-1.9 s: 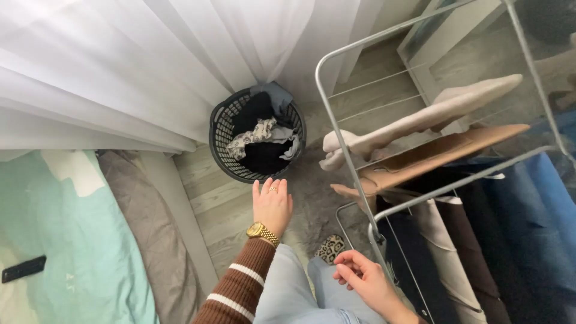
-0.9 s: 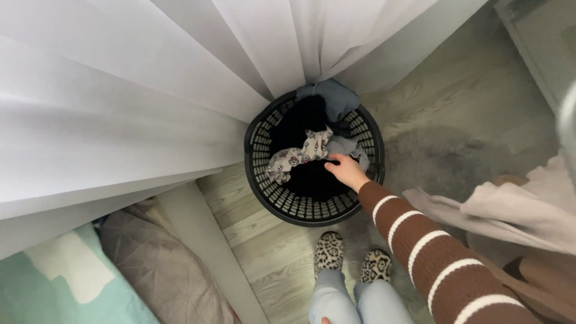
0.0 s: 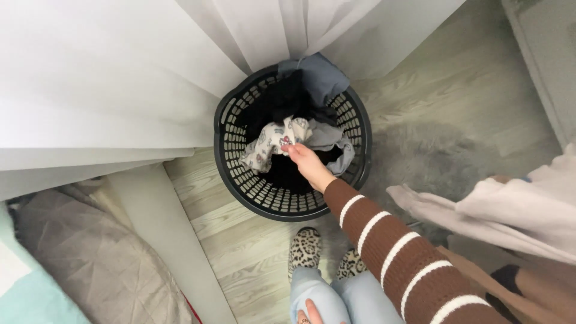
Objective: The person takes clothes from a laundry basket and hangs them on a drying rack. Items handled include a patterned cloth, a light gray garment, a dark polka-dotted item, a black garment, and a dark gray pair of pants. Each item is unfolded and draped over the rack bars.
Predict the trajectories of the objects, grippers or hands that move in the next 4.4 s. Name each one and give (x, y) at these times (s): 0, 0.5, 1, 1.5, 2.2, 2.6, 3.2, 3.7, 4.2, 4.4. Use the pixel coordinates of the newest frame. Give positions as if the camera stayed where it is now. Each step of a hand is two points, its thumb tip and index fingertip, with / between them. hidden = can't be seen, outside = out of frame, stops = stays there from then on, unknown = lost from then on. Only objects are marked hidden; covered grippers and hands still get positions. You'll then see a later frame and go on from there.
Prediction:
cream cartoon-patterned baby pants: (275, 140) (304, 195) hidden hidden hidden hidden hidden hidden hidden hidden
right hand: (291, 148)/(283, 147) (320, 226)/(292, 216) unknown

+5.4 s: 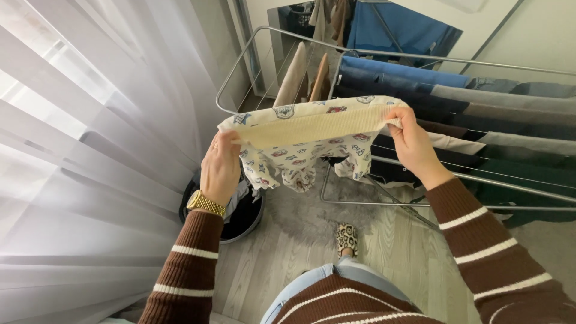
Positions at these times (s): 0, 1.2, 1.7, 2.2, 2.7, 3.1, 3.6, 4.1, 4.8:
cream cartoon-patterned baby pants: (308, 140) (377, 32) (300, 64) (291, 80) (293, 88) (297, 94) (298, 89) (293, 67) (292, 71)
left hand: (237, 143)/(237, 138) (335, 62)/(340, 50) (273, 98)/(265, 81) (255, 108)/(244, 95) (255, 110)/(238, 101) (266, 117)/(261, 124) (273, 104)/(273, 113) (270, 95)/(270, 97) (265, 103)/(263, 107)
right hand: (390, 123)/(391, 119) outside (300, 16)/(295, 11) (274, 36)/(267, 32) (275, 48)/(267, 41) (291, 54)/(294, 51) (294, 54)/(303, 55) (289, 31)/(292, 37) (292, 39)/(294, 43)

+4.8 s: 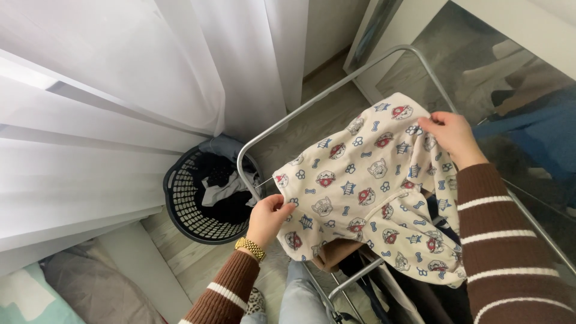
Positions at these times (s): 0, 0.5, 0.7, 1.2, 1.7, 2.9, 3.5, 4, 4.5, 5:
cream cartoon-patterned baby pants: (369, 184) (365, 181) (363, 179) (366, 154) (360, 168) (351, 166) (326, 159) (321, 157) stops
left hand: (293, 204)/(283, 214) (281, 205)/(272, 185) (288, 214)/(284, 199) (284, 190)/(278, 173) (238, 211)/(232, 193) (253, 236)/(249, 225) (230, 236)/(222, 240) (227, 257)/(229, 257) (227, 252)/(230, 253) (239, 244)/(249, 241)
right hand: (420, 120)/(419, 124) (411, 122)/(420, 119) (405, 127)/(418, 123) (439, 75)/(442, 75) (421, 148)/(423, 143) (397, 193)/(394, 186) (340, 171)/(344, 169) (320, 158)/(335, 162) (320, 158)/(338, 172) (325, 164)/(349, 174)

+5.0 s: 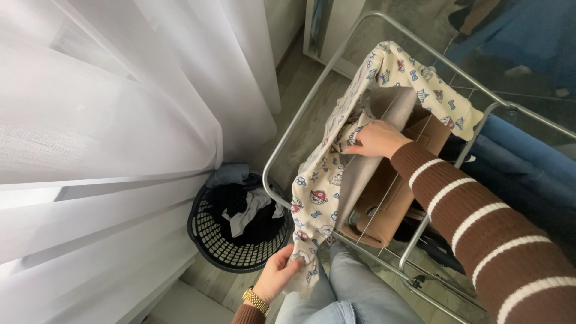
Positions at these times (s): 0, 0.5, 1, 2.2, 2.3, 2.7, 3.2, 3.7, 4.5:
cream cartoon-patterned baby pants: (337, 144) (340, 134) (349, 127) (338, 123) (337, 123) (341, 118) (354, 102) (355, 99) (346, 107)
left hand: (303, 261)/(310, 254) (318, 237)/(321, 237) (322, 202)/(319, 194) (302, 218)/(304, 209) (303, 219)/(305, 210) (305, 223)/(308, 214) (306, 199)/(309, 192) (310, 201)/(311, 191) (310, 204)/(310, 200)
right hand: (343, 152)/(369, 151) (365, 156)/(362, 138) (355, 178)/(354, 174) (306, 198)/(320, 190) (305, 196)/(321, 190) (308, 192)/(320, 187) (333, 163)/(339, 161) (431, 128)/(435, 125) (371, 103)/(382, 89)

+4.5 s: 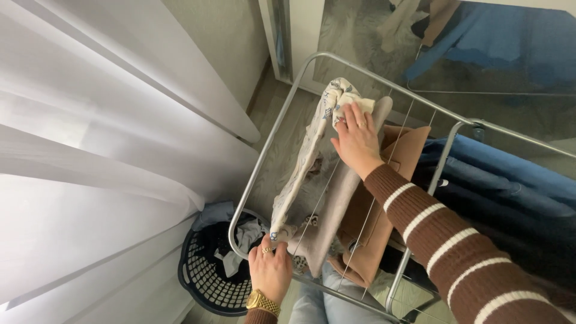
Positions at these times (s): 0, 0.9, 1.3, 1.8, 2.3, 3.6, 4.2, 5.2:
cream cartoon-patterned baby pants: (308, 148) (307, 153) (309, 153) (309, 155) (311, 162) (315, 170) (308, 162) (310, 160)
left hand: (284, 253)/(285, 248) (285, 253)/(285, 247) (284, 246)/(280, 232) (272, 221)/(277, 214) (280, 246)/(283, 239) (276, 247)/(278, 239) (284, 253)/(285, 239) (291, 253)/(283, 233)
right hand: (332, 140)/(341, 125) (330, 154)/(335, 146) (346, 92)/(350, 87) (331, 82)/(342, 78) (354, 83)/(353, 87) (348, 94)/(344, 96) (326, 126)/(322, 120) (342, 103)/(332, 96)

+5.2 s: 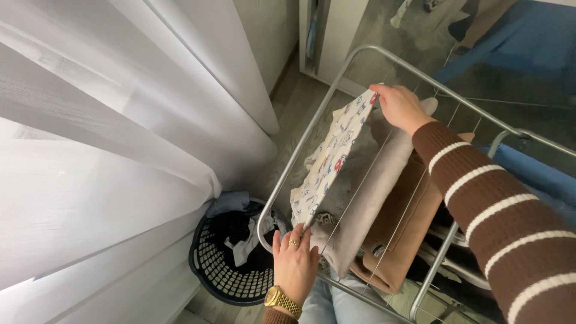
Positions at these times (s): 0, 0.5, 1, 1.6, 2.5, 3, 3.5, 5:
light gray garment: (248, 241) (248, 241) (248, 241) (248, 241) (248, 241) (248, 241) (251, 234) outside
left hand: (315, 247)/(308, 227) (312, 264)/(309, 246) (309, 282)/(308, 262) (311, 323)/(309, 307) outside unknown
right hand: (382, 97)/(370, 89) (353, 149)/(345, 138) (310, 228)/(300, 217) (335, 311)/(323, 296) outside/(303, 317) (286, 256)/(284, 246) (272, 242)/(276, 231) outside

